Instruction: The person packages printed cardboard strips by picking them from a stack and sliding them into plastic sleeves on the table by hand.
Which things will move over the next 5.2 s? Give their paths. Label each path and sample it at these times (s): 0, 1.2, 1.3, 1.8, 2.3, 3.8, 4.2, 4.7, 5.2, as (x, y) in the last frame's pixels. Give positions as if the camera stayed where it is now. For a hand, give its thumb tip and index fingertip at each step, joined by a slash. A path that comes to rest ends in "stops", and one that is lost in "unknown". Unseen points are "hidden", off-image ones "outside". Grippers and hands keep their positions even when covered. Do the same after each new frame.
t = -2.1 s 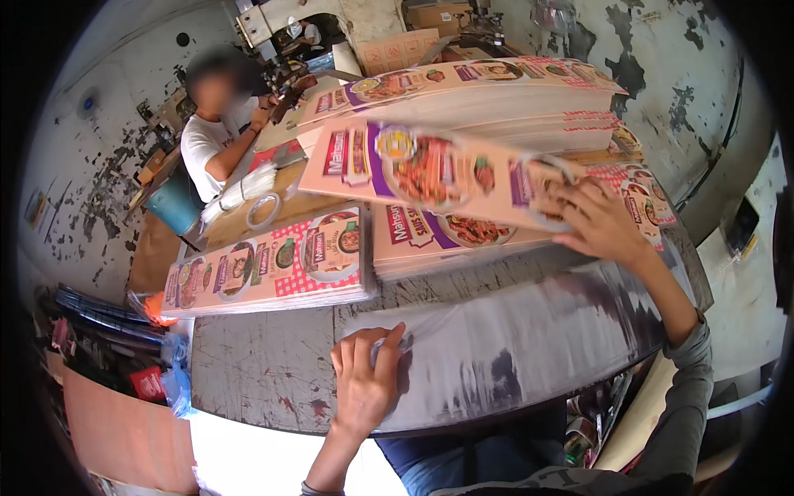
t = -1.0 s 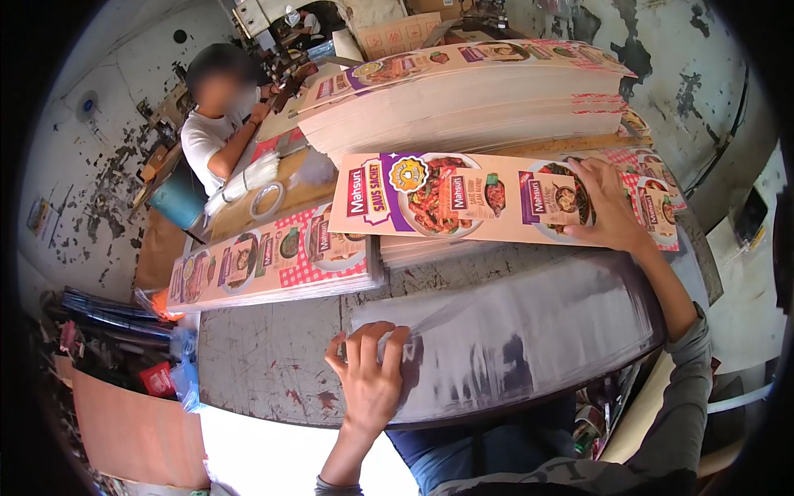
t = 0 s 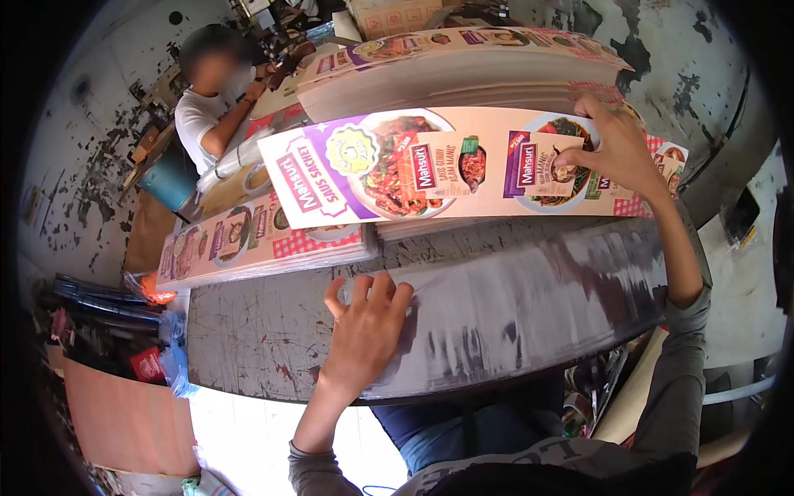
printed cardboard strip: (494, 164) (246, 123) (254, 125) (463, 209) (533, 216) (531, 228) stops
clear plastic sleeve: (521, 310) (535, 310) (536, 310) (523, 311) (520, 302) (502, 312) (499, 311) (494, 314) (500, 310)
left hand: (394, 313)/(403, 296) (414, 318)/(408, 328) (414, 318)/(408, 328) (374, 316)/(354, 305) (362, 300)/(351, 290) (342, 298)/(337, 276) (343, 299)/(334, 268) (344, 300)/(332, 261) (343, 299)/(329, 272)
right hand: (557, 161)/(579, 117) (283, 129)/(338, 74) (297, 118)/(353, 71) (519, 200)/(534, 161) (593, 214)/(594, 181) (595, 221)/(606, 187) (597, 222)/(593, 181) (593, 221)/(594, 187) (597, 221)/(603, 186)

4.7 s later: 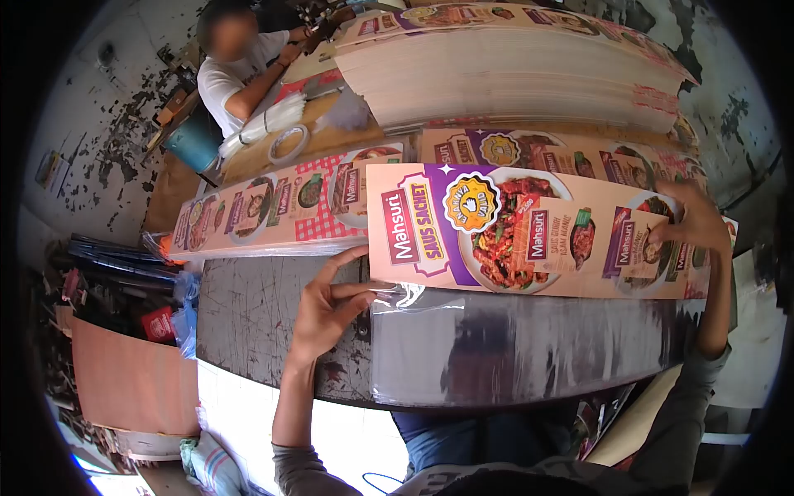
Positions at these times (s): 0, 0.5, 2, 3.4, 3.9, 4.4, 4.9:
printed cardboard strip: (583, 238) (586, 241) (588, 241) (590, 270) (585, 293) (581, 322) (584, 325)
clear plastic sleeve: (546, 347) (548, 347) (549, 347) (573, 360) (580, 334) (581, 339) (585, 332)
left hand: (372, 296)/(362, 250) (371, 294)/(358, 261) (368, 287)/(350, 267) (473, 331)/(463, 256) (476, 327)/(455, 256) (458, 316)/(444, 287) (464, 348)/(461, 288)
right hand: (649, 245)/(655, 207) (654, 246)/(664, 208) (653, 248)/(661, 211) (632, 316)/(657, 224) (627, 308)/(649, 235) (630, 302)/(647, 259) (632, 324)/(661, 262)

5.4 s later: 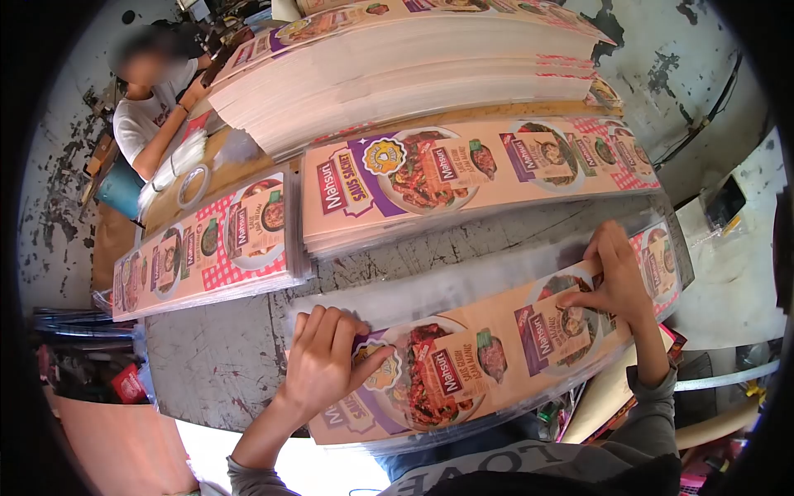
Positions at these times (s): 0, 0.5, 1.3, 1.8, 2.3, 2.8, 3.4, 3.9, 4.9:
printed cardboard strip: (506, 347) (507, 348) (506, 349) (505, 350) (496, 349) (491, 348) (492, 355) (490, 345) (494, 338)
clear plastic sleeve: (506, 347) (507, 348) (506, 349) (505, 350) (496, 349) (491, 348) (492, 355) (490, 345) (494, 338)
left hand: (384, 353)/(359, 334) (374, 350)/(363, 343) (373, 349)/(362, 340) (363, 380)/(338, 343) (343, 369)/(319, 341) (342, 364)/(311, 340) (327, 355)/(309, 350) (315, 330)/(299, 330) (305, 331)/(293, 327)
right hand: (562, 303)/(592, 254) (561, 307)/(586, 264) (559, 299)/(580, 263) (557, 284)/(573, 261) (568, 292)/(576, 259) (561, 287)/(573, 257) (562, 278)/(574, 260) (571, 257)/(587, 242) (623, 230)/(641, 228)

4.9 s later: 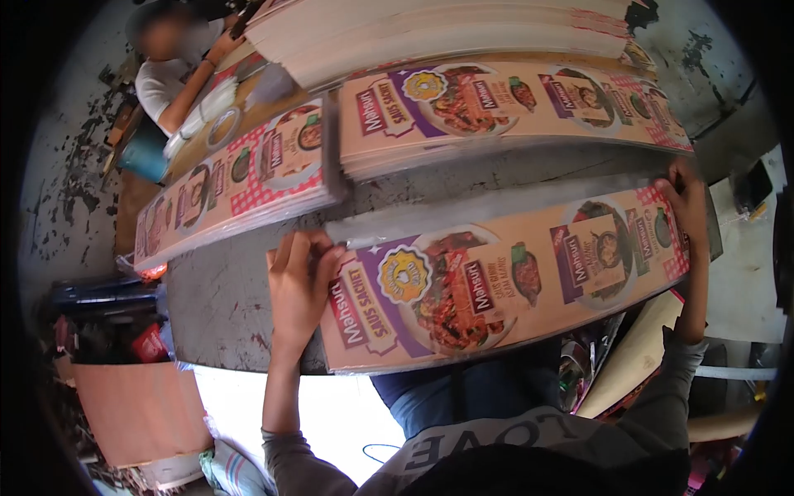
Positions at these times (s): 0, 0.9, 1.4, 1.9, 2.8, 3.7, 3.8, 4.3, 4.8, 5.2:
printed cardboard strip: (533, 270) (540, 272) (542, 268) (601, 276) (674, 265) (561, 83) (543, 81) (547, 90) (550, 90) (541, 78)
clear plastic sleeve: (533, 270) (540, 272) (542, 268) (601, 276) (674, 265) (561, 83) (543, 81) (547, 90) (550, 90) (541, 78)
left hand: (337, 255)/(324, 249) (316, 322)/(307, 293) (308, 343)/(268, 289) (330, 361)/(278, 282) (287, 379)/(321, 306) (432, 382)/(411, 314) (447, 378)/(437, 303) (426, 376)/(437, 324) (408, 377)/(413, 329) (410, 377)/(417, 328)
right hand: (658, 183)/(675, 184) (707, 217)/(711, 216) (707, 234)/(708, 207) (732, 219)/(715, 205) (631, 238)/(588, 216) (593, 147)/(593, 88) (593, 157)/(582, 98) (610, 135)/(594, 103) (611, 142)/(601, 107) (602, 146)/(593, 100)

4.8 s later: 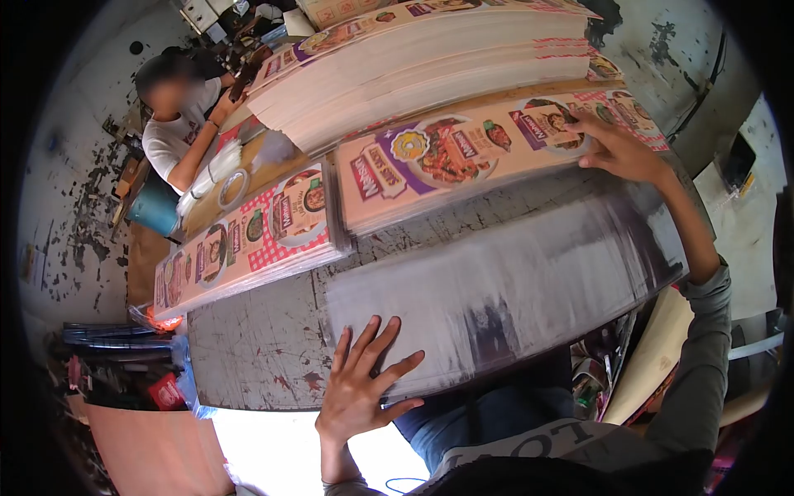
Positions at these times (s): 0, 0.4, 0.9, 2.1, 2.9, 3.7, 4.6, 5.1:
printed cardboard strip: (407, 11) (407, 11) (407, 11) (407, 11) (407, 11) (407, 11) (421, 13) (483, 130)
left hand: (421, 404)/(421, 360) (423, 404)/(424, 359) (425, 403)/(423, 357) (317, 474)/outside (315, 482)/outside (420, 449)/(503, 419) (403, 321)/(369, 295) (391, 319)/(381, 301)

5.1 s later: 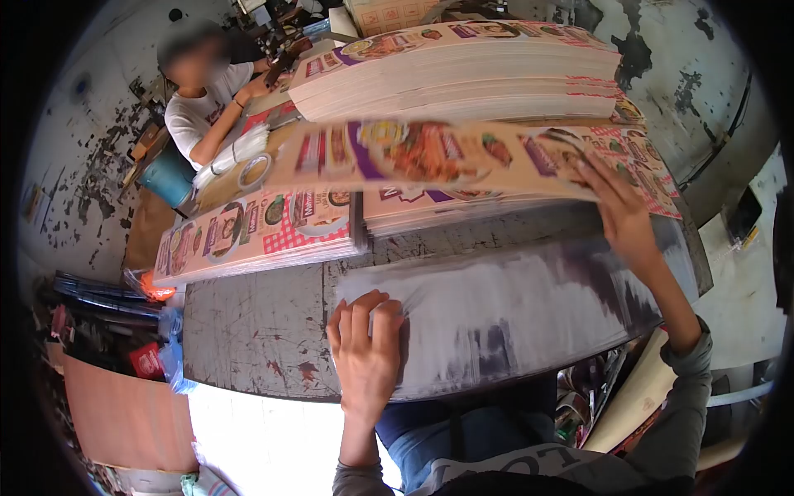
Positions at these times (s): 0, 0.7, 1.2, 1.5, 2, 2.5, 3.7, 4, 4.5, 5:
printed cardboard strip: (509, 155) (486, 214) (496, 208) (398, 165) (201, 224) (406, 233) (494, 245) (509, 239) (502, 226) (505, 229)
clear plastic sleeve: (515, 315) (515, 322) (520, 314) (527, 314) (524, 325) (523, 326) (494, 336) (495, 335) stops
left hand: (398, 319)/(392, 300) (375, 319)/(375, 311) (381, 312)/(376, 302) (406, 313)/(407, 303) (427, 314)/(415, 298) (392, 303)/(375, 311) (331, 309)/(316, 291) (331, 310)/(305, 283) stops
right hand: (602, 200)/(583, 163) (547, 228)/(538, 163) (559, 202)/(559, 141) (463, 164)/(480, 108) (241, 213)/(263, 130) (462, 241)/(471, 189) (537, 222)/(550, 207) (546, 217)/(556, 192) (546, 200)/(570, 178) (548, 202)/(566, 180)

